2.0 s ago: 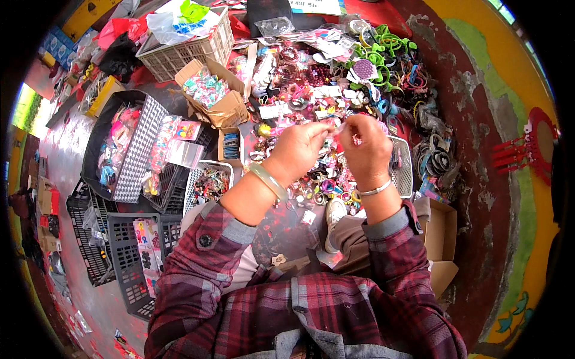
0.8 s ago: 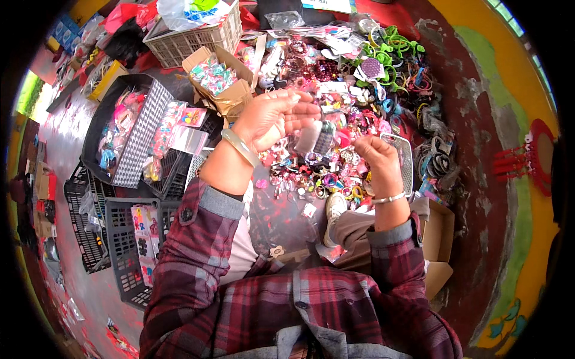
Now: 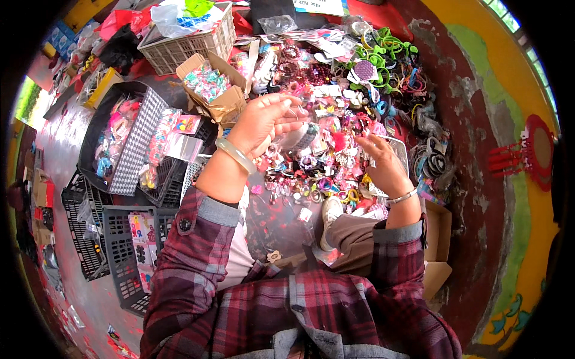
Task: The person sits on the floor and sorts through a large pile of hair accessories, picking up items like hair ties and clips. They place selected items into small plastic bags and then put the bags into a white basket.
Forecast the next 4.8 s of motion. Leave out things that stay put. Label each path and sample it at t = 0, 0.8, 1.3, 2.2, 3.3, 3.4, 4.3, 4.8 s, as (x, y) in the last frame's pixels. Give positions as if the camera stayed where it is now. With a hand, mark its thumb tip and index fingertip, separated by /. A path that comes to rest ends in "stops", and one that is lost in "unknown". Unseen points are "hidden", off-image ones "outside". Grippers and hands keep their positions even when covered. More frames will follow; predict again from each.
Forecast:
small clear plastic bag with pink and checkered hair clips: (298, 135) (323, 151) (322, 149) (327, 160) (322, 163) (320, 160) (332, 143) (334, 129)
left hand: (289, 101)/(300, 102) (319, 122)/(326, 120) (318, 120)/(326, 122) (311, 115)/(324, 119) (325, 147)/(325, 147) (323, 142)/(324, 144) (326, 153)/(329, 142) (329, 139)/(332, 134)
right hand: (370, 156)/(366, 143) (356, 133)/(350, 131) (356, 131)/(352, 127) (367, 136)/(358, 136) (337, 154)/(342, 151) (341, 152)/(346, 150) (372, 127)/(366, 130) (350, 135)/(351, 134)

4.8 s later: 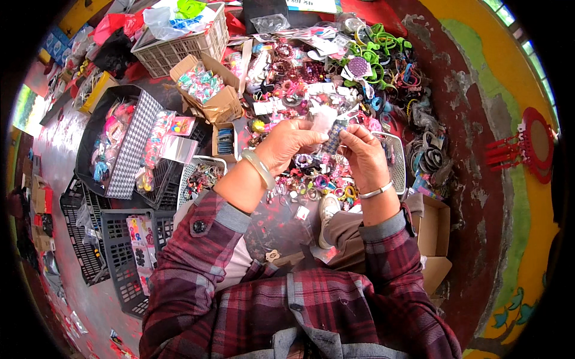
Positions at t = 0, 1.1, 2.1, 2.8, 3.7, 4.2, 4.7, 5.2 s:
small clear plastic bag with pink and checkered hair clips: (328, 127) (316, 144) (324, 134) (320, 143) (329, 130) (337, 126) (329, 132) (333, 138)
left hand: (323, 137)/(326, 133) (316, 121)/(321, 118) (315, 121)/(319, 117) (293, 103)/(304, 109) (300, 105)/(309, 115) (302, 110)/(309, 117) (306, 116)/(314, 119) (312, 119)/(318, 127)
right hand: (345, 133)/(346, 132) (328, 145)/(324, 140) (342, 133)/(336, 132) (341, 149)/(338, 149) (351, 132)/(347, 131) (345, 136)/(340, 134) (343, 135)/(339, 134) (351, 128)/(348, 132)

